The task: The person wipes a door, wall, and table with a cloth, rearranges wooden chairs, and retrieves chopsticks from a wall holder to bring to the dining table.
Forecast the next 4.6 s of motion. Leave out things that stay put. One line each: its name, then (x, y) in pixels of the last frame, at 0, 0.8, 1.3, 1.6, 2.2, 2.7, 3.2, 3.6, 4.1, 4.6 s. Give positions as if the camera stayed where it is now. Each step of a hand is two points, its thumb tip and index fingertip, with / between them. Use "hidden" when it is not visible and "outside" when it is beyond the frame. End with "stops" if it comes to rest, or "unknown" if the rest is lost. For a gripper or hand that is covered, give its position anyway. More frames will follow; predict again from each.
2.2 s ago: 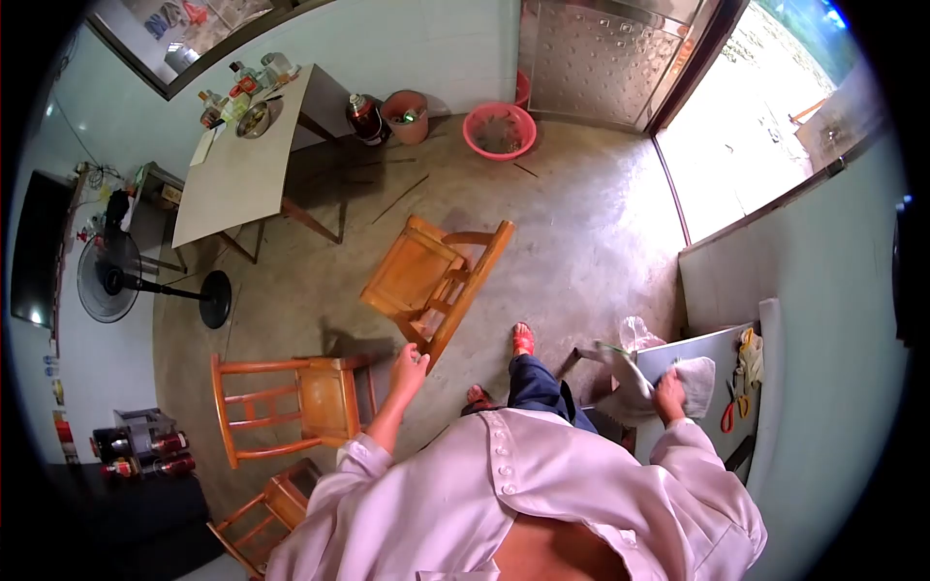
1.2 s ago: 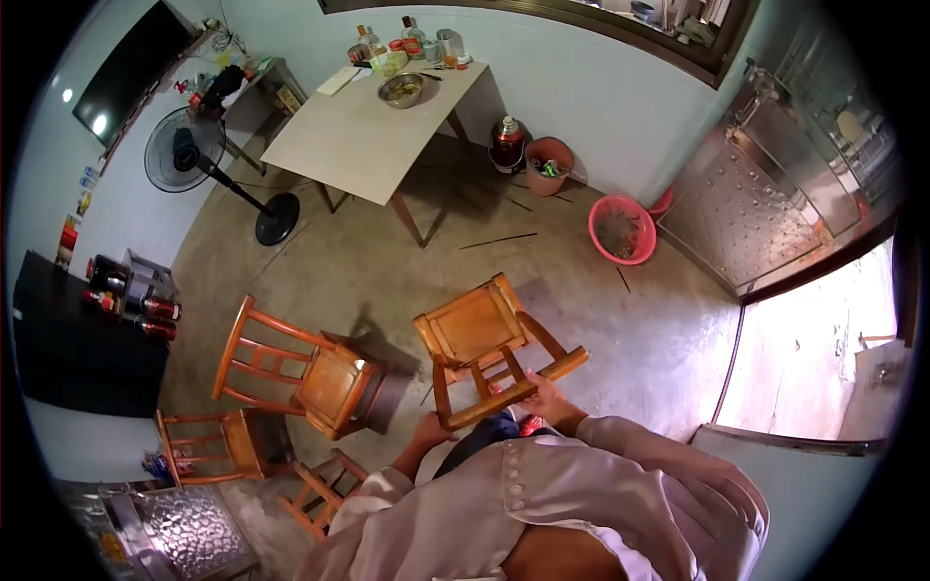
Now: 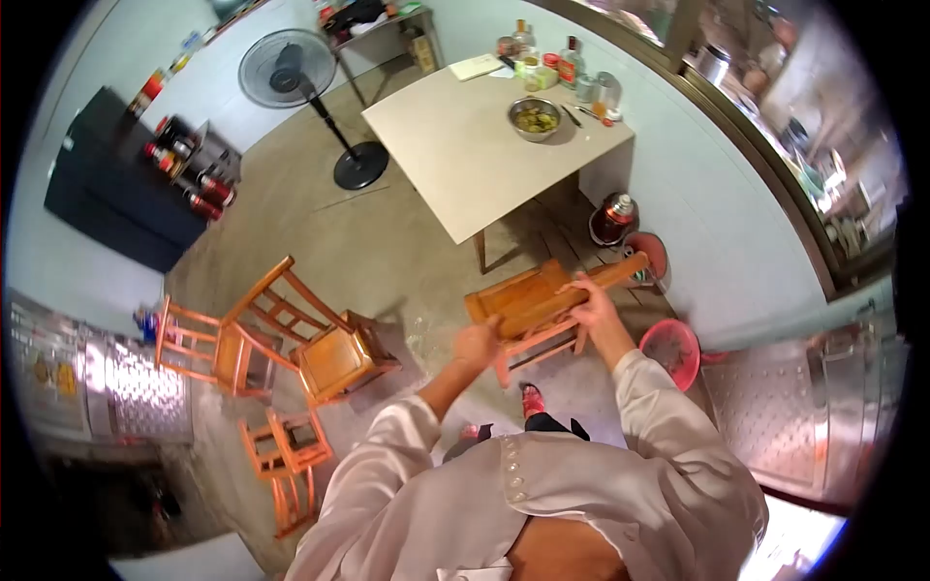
wooden chair: (538, 309) (581, 303) (541, 277) stops
wooden chair: (317, 346) (317, 346) (317, 346) (317, 346) (313, 342) (309, 337) (329, 240) (322, 228) (318, 219) (293, 219)
left hand: (495, 344)/(499, 322) (440, 437)/(436, 434) (367, 425)/(368, 424) (331, 440)/(337, 441) (341, 430)/(348, 433) (347, 429)/(354, 430) (281, 400)/(284, 397) (212, 376)/(212, 374) (168, 307)/(158, 304) (165, 306)/(164, 309)
right hand: (577, 285)/(578, 273) (647, 318)/(642, 319) (500, 323)/(503, 321) (303, 297)/(296, 284) (264, 288)/(263, 280) (258, 283)/(258, 281) (290, 230)/(293, 223) (277, 213)/(278, 210) (268, 205)/(271, 201) (232, 209)/(238, 206)

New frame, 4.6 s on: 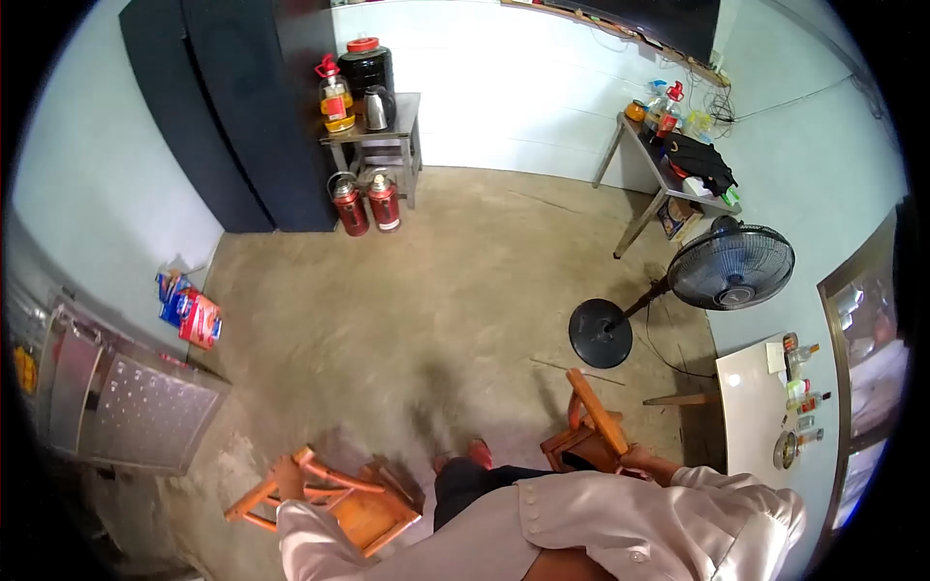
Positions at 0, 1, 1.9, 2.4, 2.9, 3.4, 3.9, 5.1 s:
wooden chair: (589, 436) (558, 317) (540, 153) (549, 136) (548, 124) (548, 125) (540, 118) (533, 114)
wooden chair: (341, 501) (352, 356) (380, 244) (432, 186) (473, 163) (478, 134) (484, 115) (480, 104)
left hand: (298, 466)/(291, 463) (328, 340)/(322, 328) (393, 188)/(393, 185) (461, 129)/(461, 128) (489, 115)/(490, 117) (488, 98)/(491, 99) (494, 89)/(496, 88) (549, 185)/(545, 192)
right hand: (617, 471)/(622, 464) (578, 286)/(585, 287) (564, 125)/(561, 124) (575, 108)/(574, 106) (563, 95)/(566, 88) (566, 94)/(565, 90) (554, 89)/(555, 89) (500, 86)/(498, 82)

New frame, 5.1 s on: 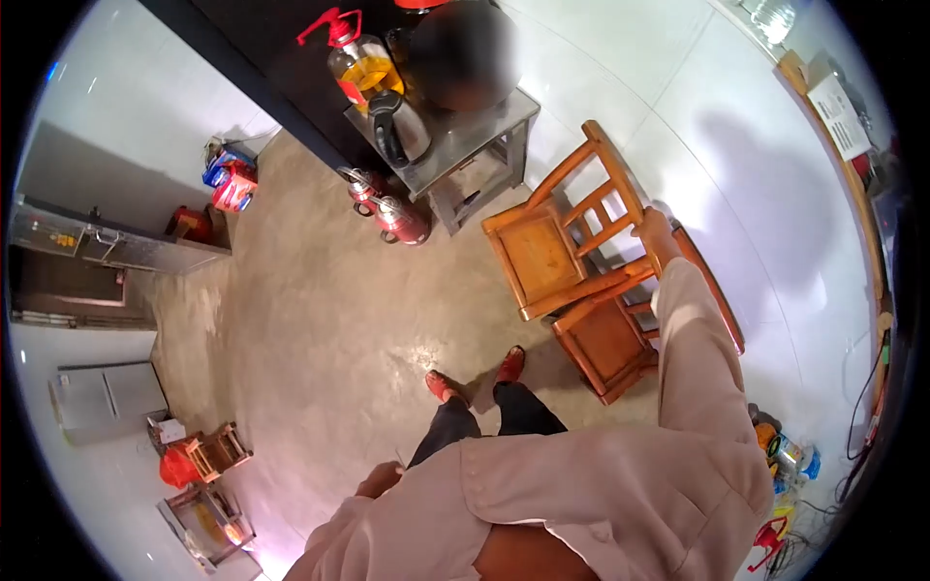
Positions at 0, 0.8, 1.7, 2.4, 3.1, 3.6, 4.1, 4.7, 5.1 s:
wooden chair: (564, 232) (623, 338) stops
left hand: (405, 474)/(400, 469) (382, 460)/(381, 457) (332, 473)/(339, 474) (282, 481)/(289, 482) (210, 449)/(213, 449) (184, 450)/(190, 452) (173, 464)/(176, 464) (168, 439)/(171, 438) (155, 417)/(157, 414)
right hand: (632, 232)/(642, 215) (507, 338)/(510, 338) (345, 335)/(345, 331) (217, 397)/(220, 397) (179, 355)/(180, 354) (159, 402)/(161, 403) (158, 416)/(159, 416) (169, 459)/(173, 462) (178, 451)/(181, 452)

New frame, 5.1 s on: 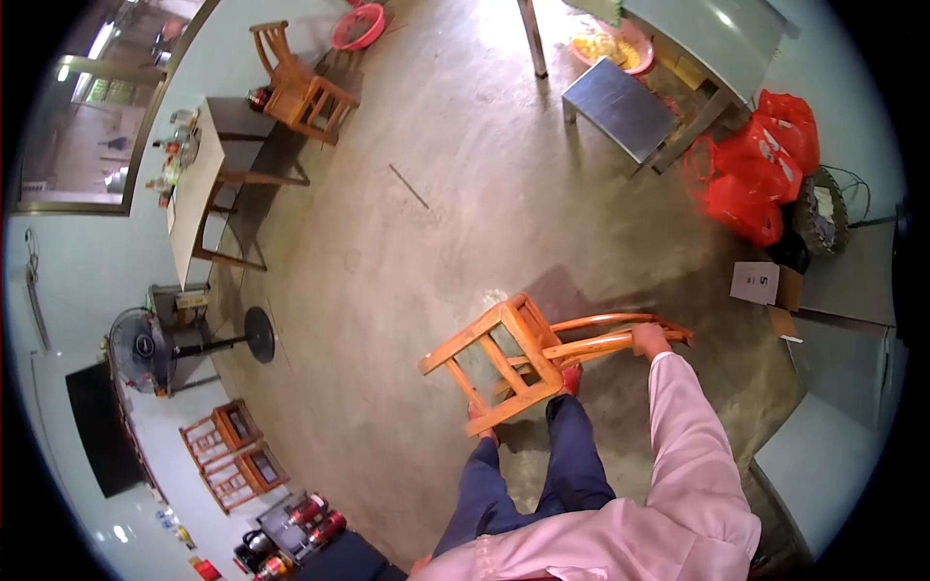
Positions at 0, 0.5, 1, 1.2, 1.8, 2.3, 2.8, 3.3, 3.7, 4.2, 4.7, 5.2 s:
wooden chair: (523, 356) (483, 374) (402, 399) (383, 406) (359, 433) (317, 394) (232, 320) (223, 297) (219, 304) (218, 309) hidden hidden
left hand: (438, 548)/(438, 545) (445, 511)/(449, 508) (419, 487)/(422, 470) (362, 477)/(368, 467) (314, 477)/(317, 479) (252, 408)/(255, 414) (180, 338)/(182, 341) (203, 322)/(205, 327) (208, 342)/(204, 338) (239, 339)/(245, 342) (337, 331)/(327, 338) (499, 391)/(501, 387)
right hand: (638, 347)/(638, 334) (549, 433)/(544, 422) (326, 468)/(338, 464) (328, 466)/(342, 456) (383, 484)/(390, 473) (434, 328)/(442, 329) (377, 233)/(385, 237) (307, 300)/(318, 301) (289, 299)/(300, 301) (321, 349)/(328, 347) (447, 536)/(442, 535) (447, 518)/(448, 516)

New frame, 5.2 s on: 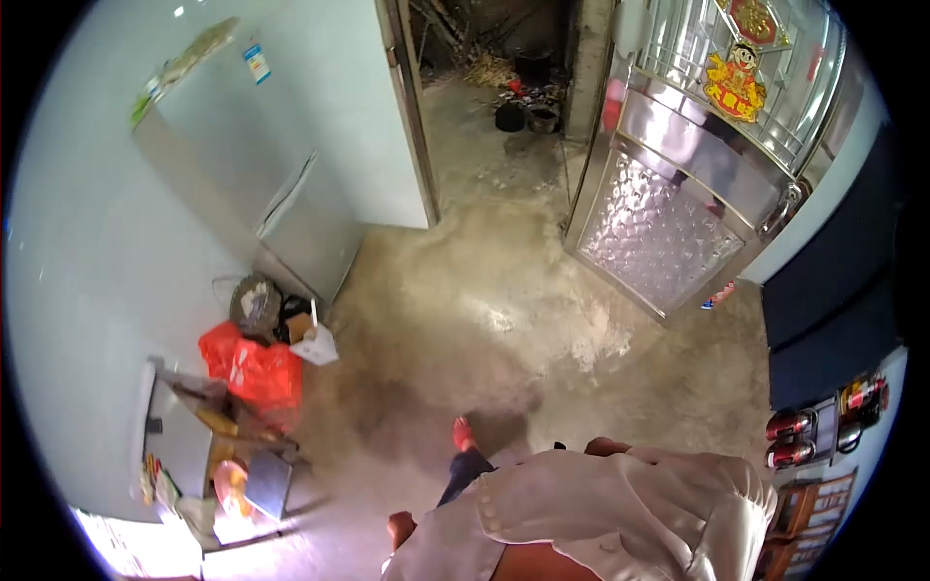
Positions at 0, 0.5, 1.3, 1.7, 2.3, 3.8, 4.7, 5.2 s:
left hand: (412, 517)/(409, 517) (386, 343)/(388, 351) (434, 201)/(432, 205) (462, 130)/(461, 131) (510, 100)/(509, 102) (648, 94)/(645, 95) (694, 107)/(693, 109) (731, 48)/(737, 50)
right hand: (585, 459)/(587, 457) (567, 391)/(569, 393) (555, 209)/(556, 211) (551, 182)/(553, 184) (575, 119)/(575, 122) (725, 71)/(725, 73) (767, 22)/(770, 24) (737, 32)/(737, 35)

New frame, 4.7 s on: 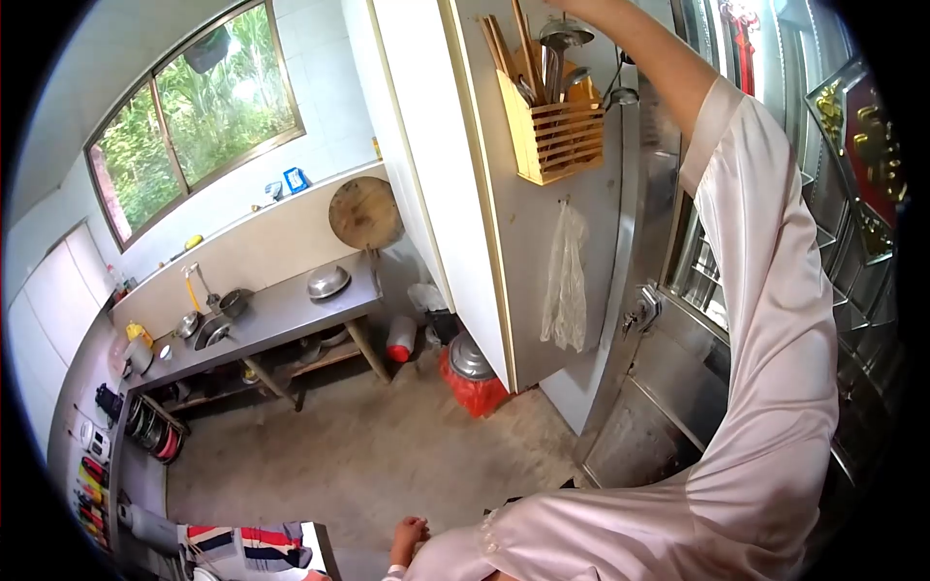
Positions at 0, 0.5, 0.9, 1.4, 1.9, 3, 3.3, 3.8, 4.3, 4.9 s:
pair of wooden chopsticks: hidden (428, 291) (391, 339) (391, 373) hidden (330, 503) (344, 550) outside outside outside
pair of wooden chopsticks: hidden hidden hidden (523, 57) hidden (337, 482) (355, 483) (368, 561) (360, 571) outside
left hand: (424, 520)/(425, 523) (431, 361)/(420, 315) (408, 369)/(423, 386) (403, 402)/(416, 419) unknown
right hand: outside (377, 222)/(385, 231) (525, 11)/(569, 4) (504, 30)/(534, 35) unknown

